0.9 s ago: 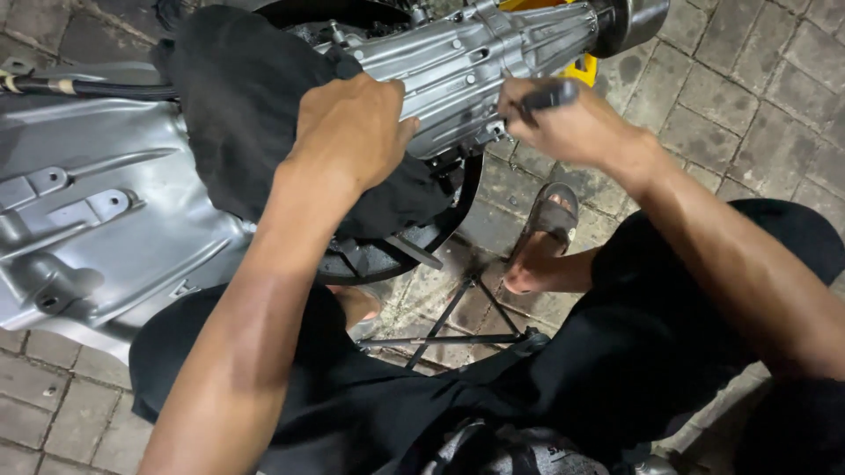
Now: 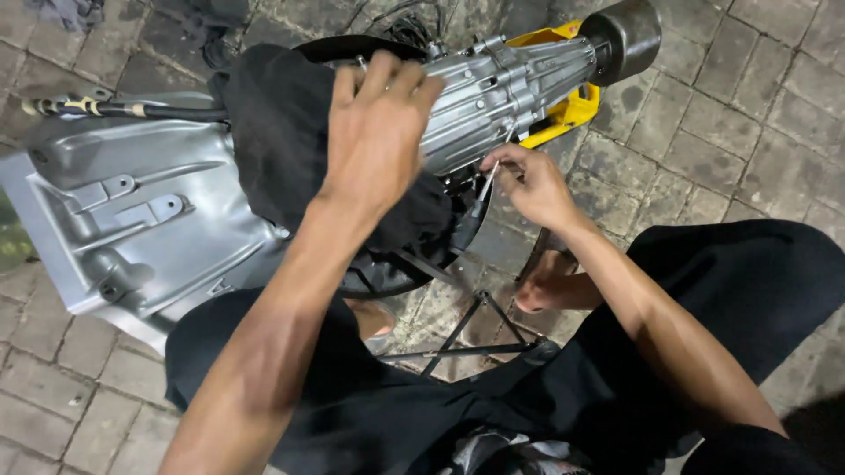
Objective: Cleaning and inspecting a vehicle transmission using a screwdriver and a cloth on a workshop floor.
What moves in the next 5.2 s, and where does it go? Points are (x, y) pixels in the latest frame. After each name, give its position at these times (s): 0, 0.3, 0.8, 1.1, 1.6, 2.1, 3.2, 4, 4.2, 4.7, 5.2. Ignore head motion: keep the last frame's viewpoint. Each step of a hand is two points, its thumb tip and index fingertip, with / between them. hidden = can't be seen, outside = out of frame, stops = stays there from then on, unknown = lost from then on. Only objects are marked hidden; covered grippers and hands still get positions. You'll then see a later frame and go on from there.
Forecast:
black-handled screwdriver: (482, 197) (486, 192) (497, 180) (502, 188) (494, 221) (486, 205) (462, 193) (456, 188) (461, 188) (487, 198) (510, 241)
left hand: (395, 112)/(447, 45) (434, 73)/(444, 47) (441, 117)/(458, 72) (417, 108)/(437, 50) (396, 127)/(407, 114) (409, 126)/(411, 116) (399, 140)/(405, 132) (392, 146)/(404, 139) (393, 146)/(404, 142) (396, 147)/(408, 135) (507, 187)/(502, 188)
right hand: (500, 171)/(484, 165) (516, 153)/(499, 150) (461, 181)/(494, 154) (507, 127)/(509, 121) (506, 184)/(497, 178) (499, 164)/(488, 163) (491, 144)/(478, 149) (490, 143)/(475, 153) (490, 144)/(473, 155) (497, 161)/(480, 169) (514, 206)/(497, 225)

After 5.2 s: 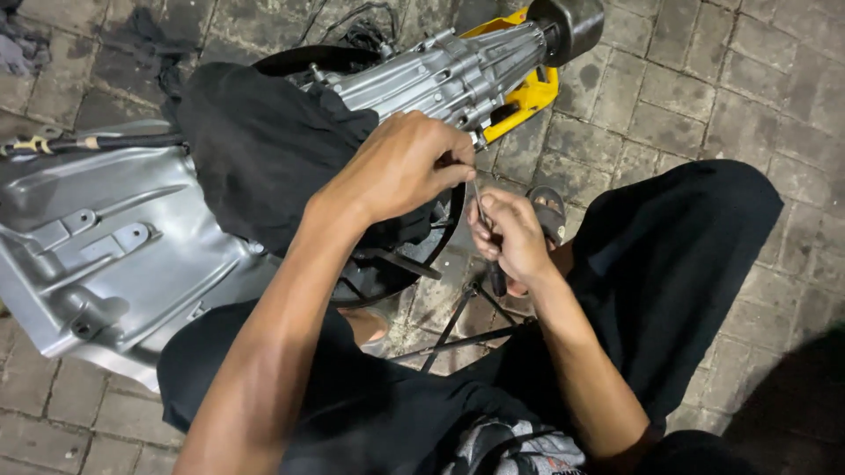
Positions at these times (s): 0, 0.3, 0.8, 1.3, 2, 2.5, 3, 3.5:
black-handled screwdriver: (485, 228) (500, 231) (558, 165) (548, 162) (511, 88) (462, 77) (419, 137) (404, 121)
left hand: (469, 174)/(465, 176) (418, 153)/(403, 165) (328, 192)/(359, 157) (443, 156)/(437, 146) (426, 165)/(402, 160) (390, 181)/(374, 163) (355, 186)/(374, 166) (335, 186)/(363, 108)
right hand: (483, 193)/(469, 214) (489, 200)/(474, 211) (517, 151)/(494, 137) (483, 154)/(483, 158) (486, 98)/(479, 103) (454, 93)/(477, 103) (420, 142)/(457, 139) (426, 121)/(440, 125)

